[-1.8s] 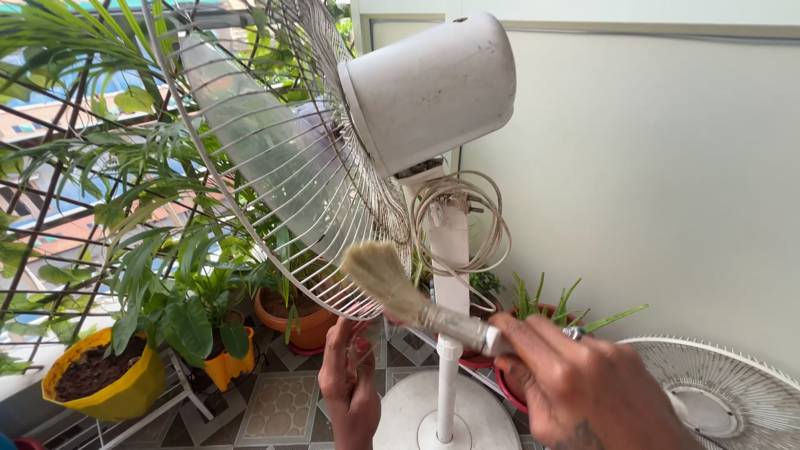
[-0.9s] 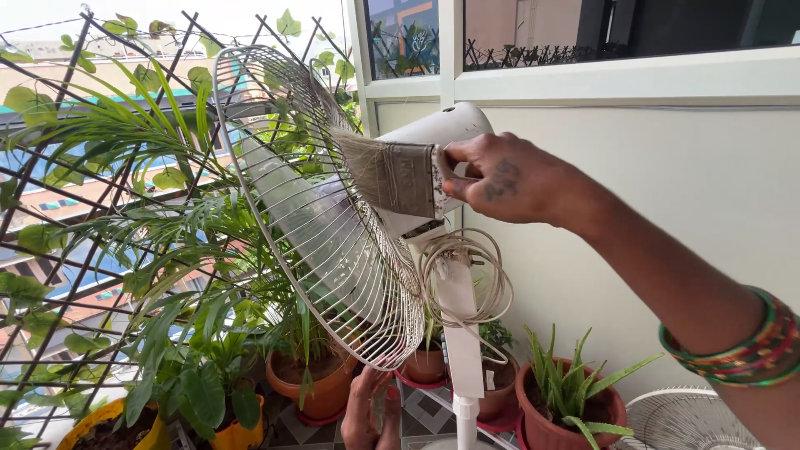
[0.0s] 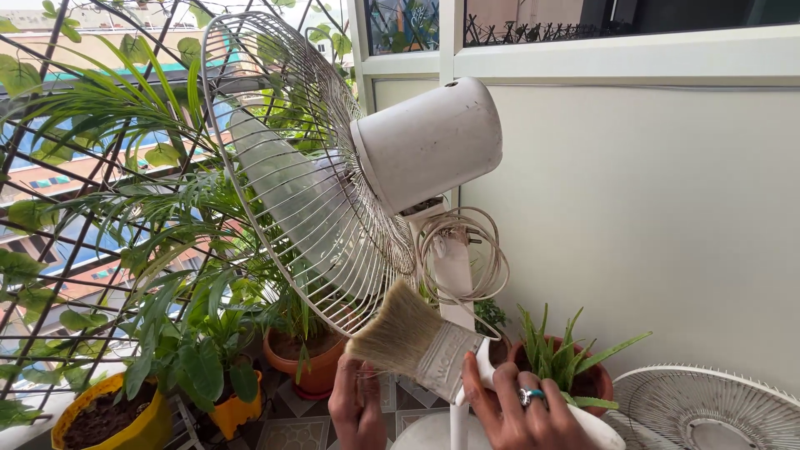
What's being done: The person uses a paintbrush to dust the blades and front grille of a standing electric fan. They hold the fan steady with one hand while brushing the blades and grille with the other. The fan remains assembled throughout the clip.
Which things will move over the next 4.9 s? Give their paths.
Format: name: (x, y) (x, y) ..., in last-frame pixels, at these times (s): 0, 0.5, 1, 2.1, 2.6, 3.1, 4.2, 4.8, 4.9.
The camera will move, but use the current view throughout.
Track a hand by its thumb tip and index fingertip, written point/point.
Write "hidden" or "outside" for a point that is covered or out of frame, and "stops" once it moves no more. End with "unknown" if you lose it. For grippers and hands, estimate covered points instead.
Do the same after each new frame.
white-handled paintbrush: (450, 360) (488, 327) (465, 387) (382, 137) (444, 273) (455, 96) (463, 331) (479, 361) (492, 354)
left hand: (369, 366)/(365, 341) (372, 372)/(358, 338) (373, 372)/(357, 342) (381, 367)/(363, 342) (381, 370)/(358, 342) (404, 368)/(387, 344) (376, 370)/(358, 343) (389, 368)/(368, 339) (396, 368)/(380, 338)
right hand: (500, 381)/(477, 353) (514, 364)/(514, 331) (498, 415)/(492, 383) (419, 144)/(407, 124) (506, 287)/(461, 248) (504, 126)/(503, 92) (524, 363)/(492, 320) (526, 382)/(502, 351) (539, 378)/(515, 345)

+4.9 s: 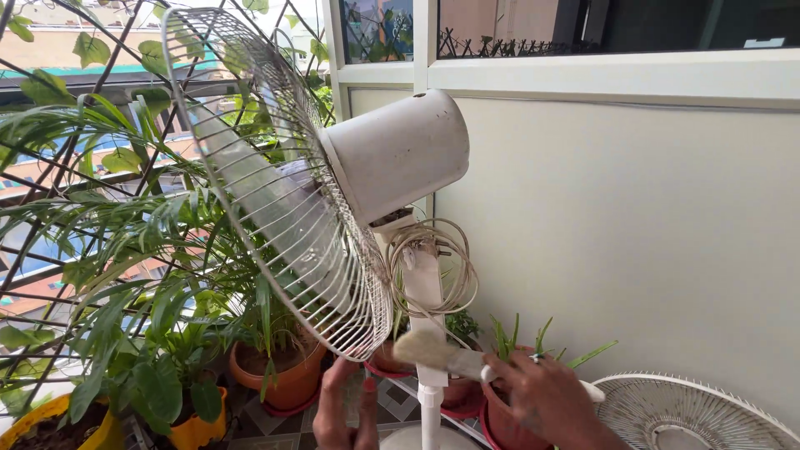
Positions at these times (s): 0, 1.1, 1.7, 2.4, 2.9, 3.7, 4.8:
white-handled paintbrush: (465, 363) (557, 329) (525, 378) (507, 365) (486, 337) (467, 344) hidden
white standing fan: (356, 215) (381, 216) (372, 210) (366, 221) (385, 226) (385, 226) (451, 248)
left hand: (365, 380)/(349, 349) (353, 366)/(345, 356) (440, 353)/(428, 333) (453, 345)/(429, 327) (458, 374)/(444, 344) (425, 336)/(413, 322) (443, 340)/(433, 334)
right hand: (511, 387)/(488, 353) (500, 317)/(512, 302) (499, 358)/(501, 348) (473, 361)/(481, 356) (458, 356)/(468, 345) (452, 354)/(461, 345) (473, 352)/(472, 345)

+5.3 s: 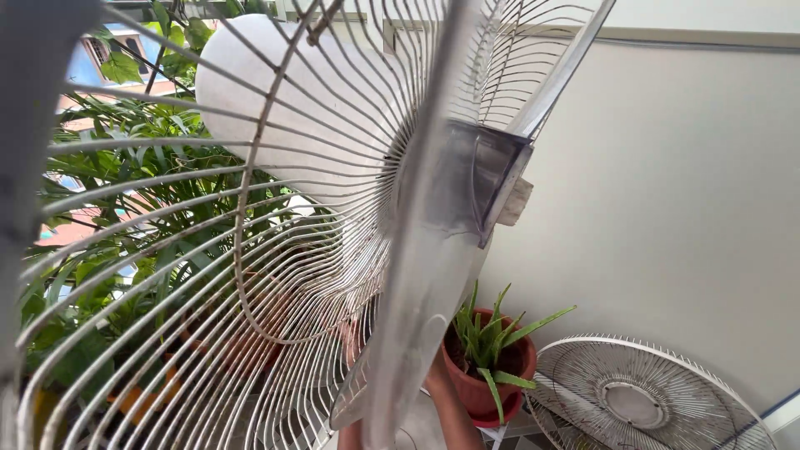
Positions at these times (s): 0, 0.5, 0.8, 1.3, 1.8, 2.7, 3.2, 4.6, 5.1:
white-handled paintbrush: hidden (497, 309) (550, 317) (586, 312) (603, 312) (507, 328) (482, 321) (478, 330) (492, 321)
white standing fan: (400, 212) (374, 221) (379, 224) (388, 235) (384, 219) (385, 226) stops
left hand: (372, 344)/(360, 338) (305, 360)/(285, 354) (238, 375)/(201, 378) (247, 399)/(210, 401) (248, 396)/(219, 389) (268, 403)/(206, 403) (280, 413)/(235, 412) (278, 417)/(229, 407) (267, 424)/(256, 435)
right hand: (402, 325)/(403, 315) (465, 311)/(455, 312) (521, 312)/(501, 310) (558, 310)/(516, 299) (565, 315)/(555, 310) (532, 386)/(524, 356) (504, 365)/(490, 352) (500, 388)/(476, 348) (497, 370)/(508, 331)

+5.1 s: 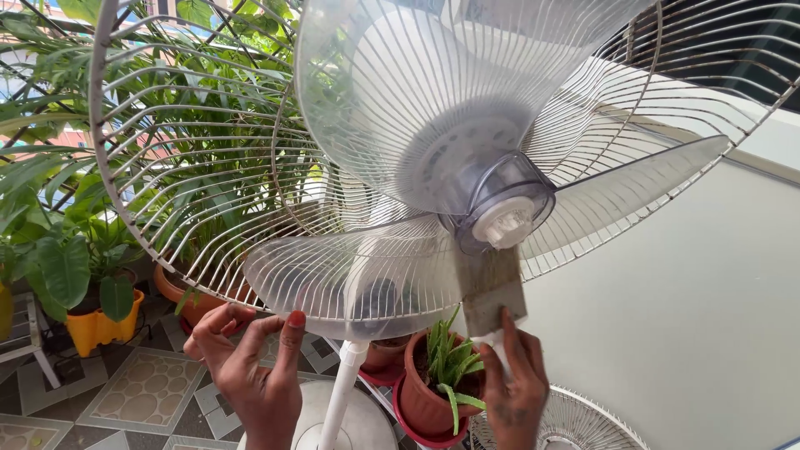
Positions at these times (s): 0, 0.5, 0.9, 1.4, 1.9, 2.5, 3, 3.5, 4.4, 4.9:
white-handled paintbrush: (492, 307) (425, 303) (401, 339) (445, 371) (604, 293) (673, 320) outside (713, 235) (469, 343) (367, 375)
white standing fan: (448, 198) (447, 193) (447, 201) (438, 198) (450, 191) (436, 189) (433, 190) (434, 191) (444, 193) (434, 195)
left hand: (305, 319)/(289, 327) (289, 322)/(277, 312) (296, 322)/(280, 311) (289, 322)/(272, 316) (288, 313)/(256, 308) (279, 309)/(256, 287) (288, 312)/(263, 288) (286, 312)/(254, 295) (282, 324)/(253, 302) (281, 329)/(240, 304)
right hand: (485, 349)/(504, 319) (418, 341)/(430, 311) (407, 392)/(408, 336) (486, 436)/(457, 370) (586, 338)/(611, 302) (647, 365)/(684, 329) outside (719, 321)/(709, 247) (482, 424)/(480, 344) (377, 431)/(376, 378)

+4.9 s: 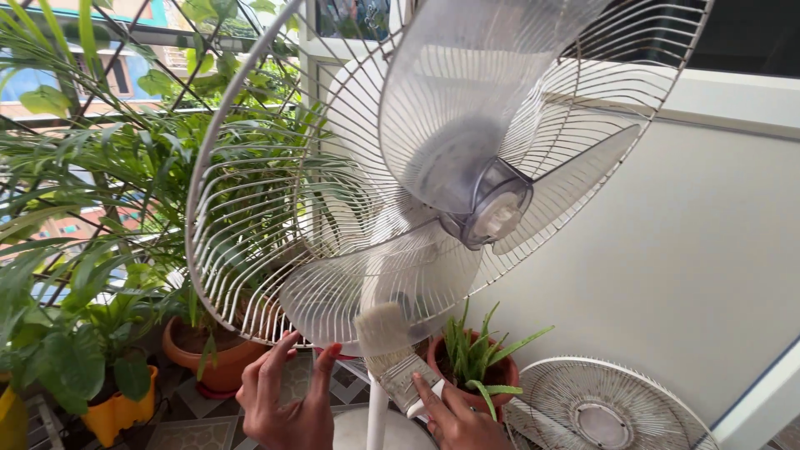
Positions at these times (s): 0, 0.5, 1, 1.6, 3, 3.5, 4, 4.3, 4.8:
white-handled paintbrush: (409, 379) (352, 390) (323, 377) (361, 283) (644, 293) (603, 49) outside outside (793, 118)
white standing fan: (438, 206) (438, 205) (437, 211) (438, 205) (442, 211) (450, 205) stops
left hand: (334, 352)/(295, 337) (272, 377)/(265, 337) (247, 395)/(261, 337) (309, 342)/(270, 316) (338, 348)/(273, 334) (337, 342)/(283, 335) (337, 341)/(295, 332) (346, 343)/(289, 333) (345, 343)/(300, 328)
right hand: (430, 427)/(418, 379) (397, 418)/(374, 385) (362, 431)/(351, 361) (420, 360)/(404, 324) (722, 394)/(695, 303) outside/(748, 7) outside outside outside

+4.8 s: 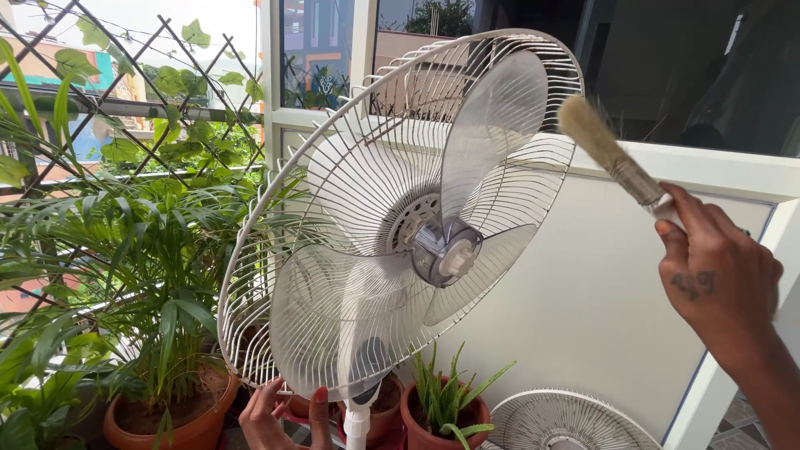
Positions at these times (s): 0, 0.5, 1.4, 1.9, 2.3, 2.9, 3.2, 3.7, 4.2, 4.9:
white-handled paintbrush: (638, 183) (545, 251) (616, 198) (552, 185) (541, 254) (541, 204) (580, 220) (532, 290) (472, 332) (558, 287)
left hand: (322, 391)/(278, 382) (324, 393)/(288, 382) (326, 399)/(305, 381) (324, 399)/(305, 384) (323, 400)/(303, 385) (322, 401)/(300, 383) (320, 402)/(299, 383) (320, 403)/(301, 390) (327, 403)/(307, 388) (328, 402)/(306, 385)
right hand: (669, 231)/(670, 195) (590, 285)/(570, 241) (672, 238)/(645, 191) (599, 233)/(587, 178) (636, 300)/(570, 245) (637, 216)/(579, 189) (662, 249)/(617, 214) (534, 326)/(538, 292) (491, 383)/(477, 337) (558, 322)/(564, 288)

